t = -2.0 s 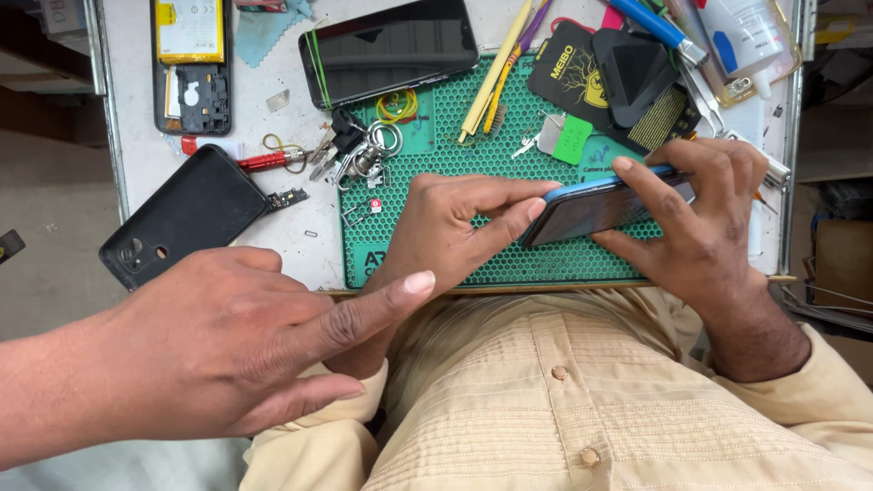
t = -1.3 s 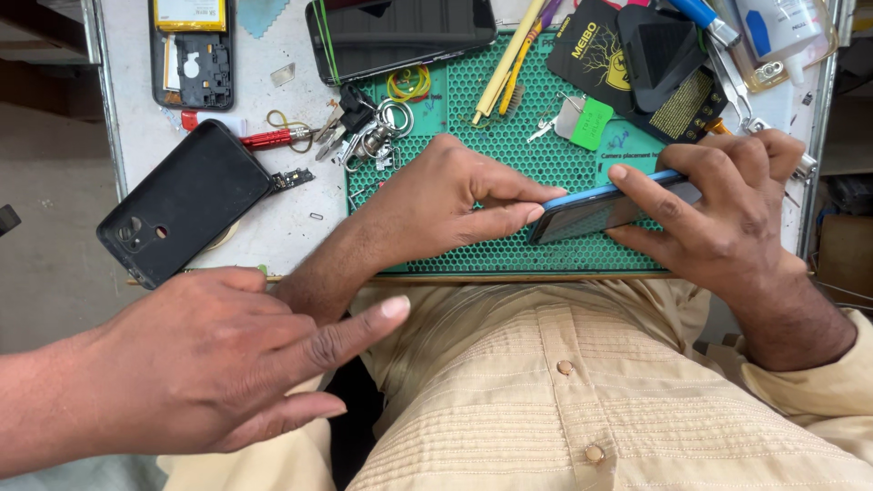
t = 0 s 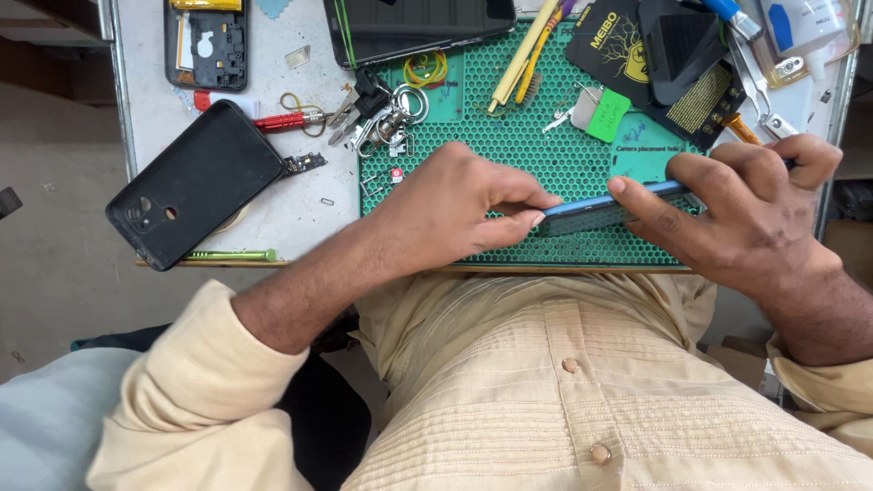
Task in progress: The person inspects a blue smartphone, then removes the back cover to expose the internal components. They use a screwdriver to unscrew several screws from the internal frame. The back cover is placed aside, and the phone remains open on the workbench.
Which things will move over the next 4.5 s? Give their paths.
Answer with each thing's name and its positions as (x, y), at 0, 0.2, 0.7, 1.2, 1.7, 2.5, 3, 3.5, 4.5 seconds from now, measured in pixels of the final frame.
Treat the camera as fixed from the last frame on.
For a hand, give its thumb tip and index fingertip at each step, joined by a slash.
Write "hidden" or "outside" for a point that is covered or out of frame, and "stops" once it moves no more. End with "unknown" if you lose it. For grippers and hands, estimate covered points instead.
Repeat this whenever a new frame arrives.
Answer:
blue smartphone: (648, 206) (637, 207) (625, 207) (638, 193) (653, 158) (672, 116) (701, 113) (704, 186) (637, 178)
left hand: (540, 219)/(559, 203) (527, 223)/(538, 205) (517, 218)/(527, 196) (546, 193)/(554, 174) (568, 202)/(589, 149) (617, 238)/(629, 157) (613, 228)/(627, 154) (602, 195)/(624, 160) (558, 193)/(566, 182)
right hand: (631, 225)/(613, 187) (629, 233)/(610, 188) (620, 241)/(602, 178) (625, 242)/(647, 135) (612, 243)/(671, 115) (674, 164)/(686, 77) (690, 164)/(730, 72) (684, 194)/(709, 159) (642, 190)/(642, 158)

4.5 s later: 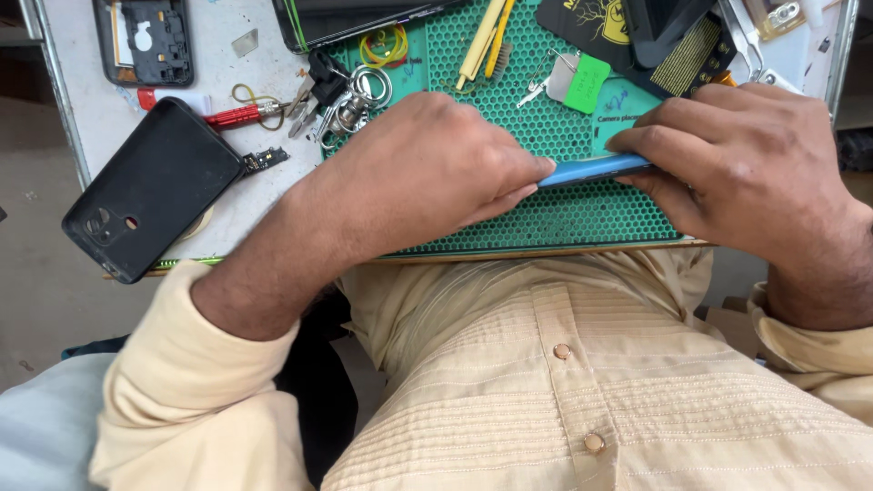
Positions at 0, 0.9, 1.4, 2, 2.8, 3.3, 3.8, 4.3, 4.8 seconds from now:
blue smartphone: (621, 168) (615, 158) (602, 156) (571, 185) (743, 63) (751, 54) (726, 75) (743, 62) (769, 32)
left hand: (534, 192)/(542, 178) (511, 180)/(548, 151) (504, 185)/(518, 155) (483, 221)/(497, 176) (673, 96)/(710, 19) (687, 77)/(721, 4) (664, 103)/(700, 25) (671, 125)/(707, 25) (668, 72)/(660, 30)
right hand: (628, 177)/(626, 142) (615, 173)/(636, 142) (605, 171)/(623, 139) (594, 198)/(612, 163) (819, 68)/(829, 6) (829, 61)/(824, 13) (783, 89)/(790, 36) (838, 49)/(825, 10) (842, 73)/(860, 21)

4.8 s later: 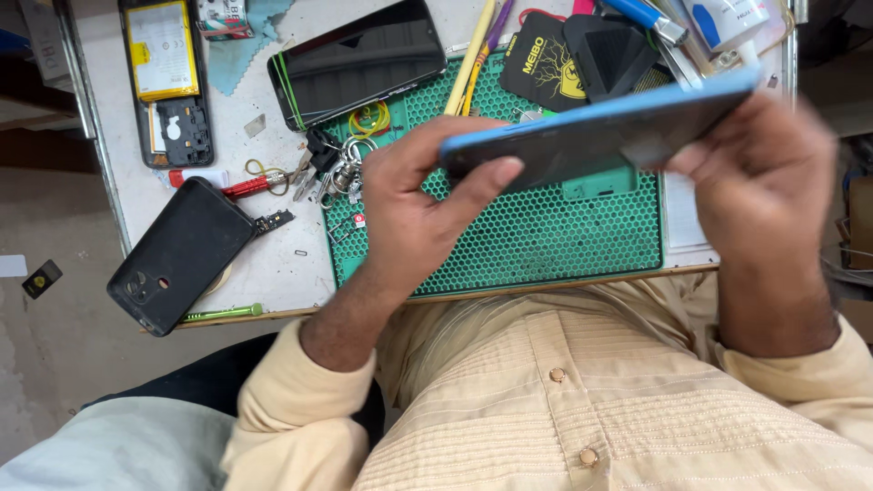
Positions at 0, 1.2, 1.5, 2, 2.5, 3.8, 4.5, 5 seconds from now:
blue smartphone: (600, 138) (482, 188) (484, 187) (513, 207) (506, 196) (546, 219) stops
left hand: (519, 177)/(513, 146) (359, 175)/(465, 118) (354, 167)/(458, 116) (397, 164)/(496, 138) (396, 186)/(477, 137) (464, 237)/(484, 192) (456, 220)/(476, 181) (463, 225)/(480, 190)
right hand: (672, 159)/(681, 119) (564, 223)/(517, 206) (580, 195)/(511, 207) (583, 189)/(508, 211) (587, 228)/(525, 187) (581, 239)/(564, 161) (585, 247)/(562, 161) (591, 247)/(565, 164)

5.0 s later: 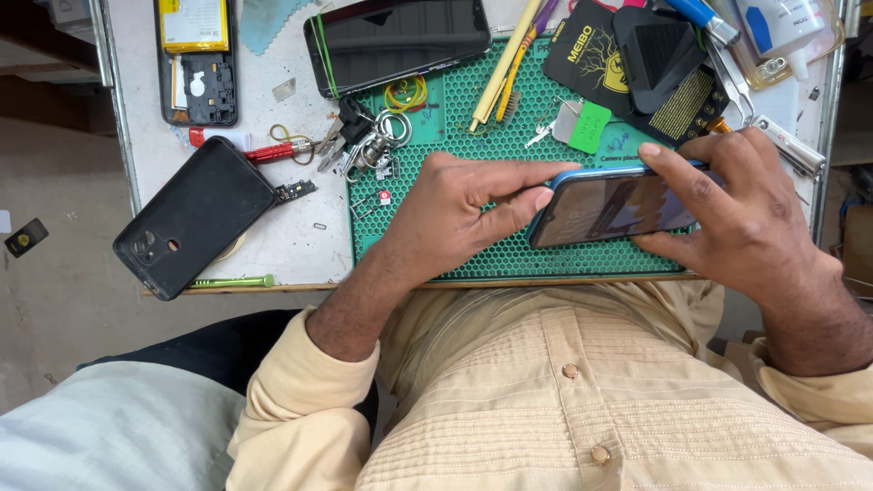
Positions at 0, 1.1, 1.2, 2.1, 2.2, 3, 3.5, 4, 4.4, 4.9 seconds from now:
blue smartphone: (625, 205) (645, 200) (643, 204) (657, 219) (653, 222) (679, 239) (679, 236) (751, 245) (770, 245) (786, 244)
left hand: (548, 201)/(568, 165) (538, 224)/(569, 201) (544, 226)/(571, 207) (564, 242)/(582, 225) (560, 245)/(569, 230) (614, 243)/(608, 244) (650, 237)/(620, 231) (697, 246)/(700, 236) (719, 251)/(717, 249) (735, 262)/(750, 241)
right hand: (649, 243)/(646, 150) (665, 204)/(685, 180) (664, 207)/(682, 186) (681, 214)/(698, 201) (677, 215)/(693, 202) (692, 242)/(713, 226) (694, 240)/(716, 224) (707, 248)/(725, 231) (713, 246)/(733, 225) (774, 255)/(790, 223)

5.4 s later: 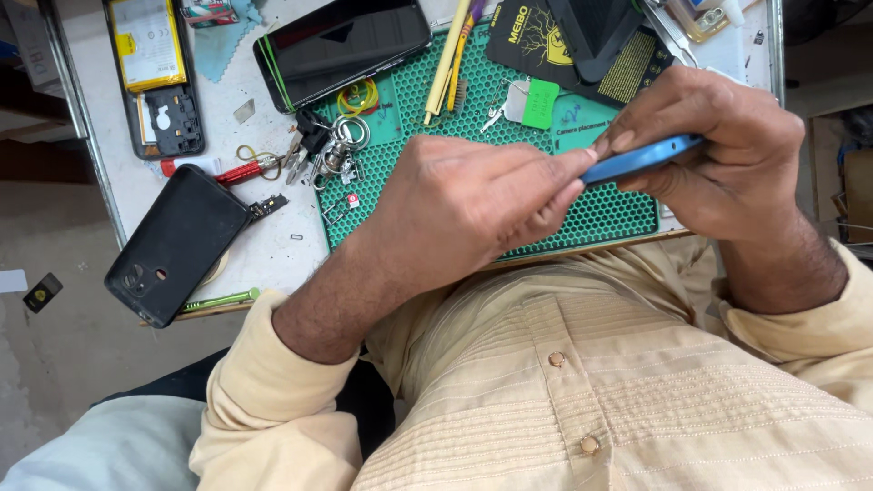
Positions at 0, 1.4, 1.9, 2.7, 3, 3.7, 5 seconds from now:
blue smartphone: (630, 162) (570, 142) (486, 206) (531, 127) (505, 137) (480, 175) (470, 155)
left hand: (575, 193)/(585, 160) (487, 187)/(505, 133) (479, 170)/(487, 142) (458, 167)/(477, 125) (444, 171)/(458, 133) (442, 203)/(413, 189) (416, 175)/(432, 146)
right hand: (607, 176)/(627, 140) (545, 163)/(565, 121) (493, 217)/(491, 177) (513, 162)/(529, 111) (485, 172)/(506, 121) (472, 209)/(484, 161) (474, 187)/(490, 142)

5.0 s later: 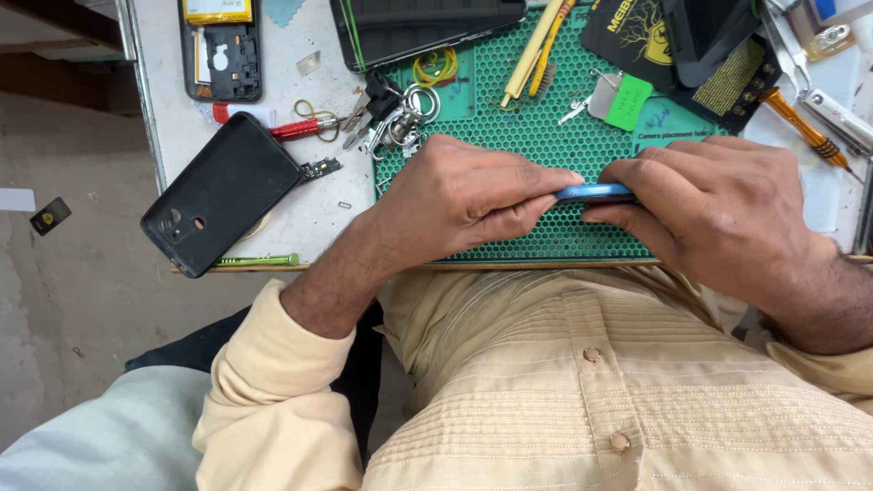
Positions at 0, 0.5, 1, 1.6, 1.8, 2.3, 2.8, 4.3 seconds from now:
blue smartphone: (607, 195) (584, 194) (618, 175) (604, 168) (605, 165) (607, 167) (620, 165) (583, 131)
blue phone back cover with black inside: hidden hidden (623, 172) (607, 161) (609, 158) (621, 161) (863, 93) (770, 82)
left hand: (551, 209)/(575, 182) (508, 201)/(528, 173) (550, 233)/(539, 165) (531, 218)/(542, 153) (530, 217)/(545, 147) (542, 226)/(561, 105) (551, 229)/(571, 125) (590, 179)/(569, 135)
right hand: (595, 223)/(623, 182) (579, 218)/(596, 180) (638, 190)/(614, 168) (627, 229)/(597, 176) (627, 227)/(596, 174) (623, 218)/(627, 132) outside/(834, 70) (601, 211)/(627, 129)

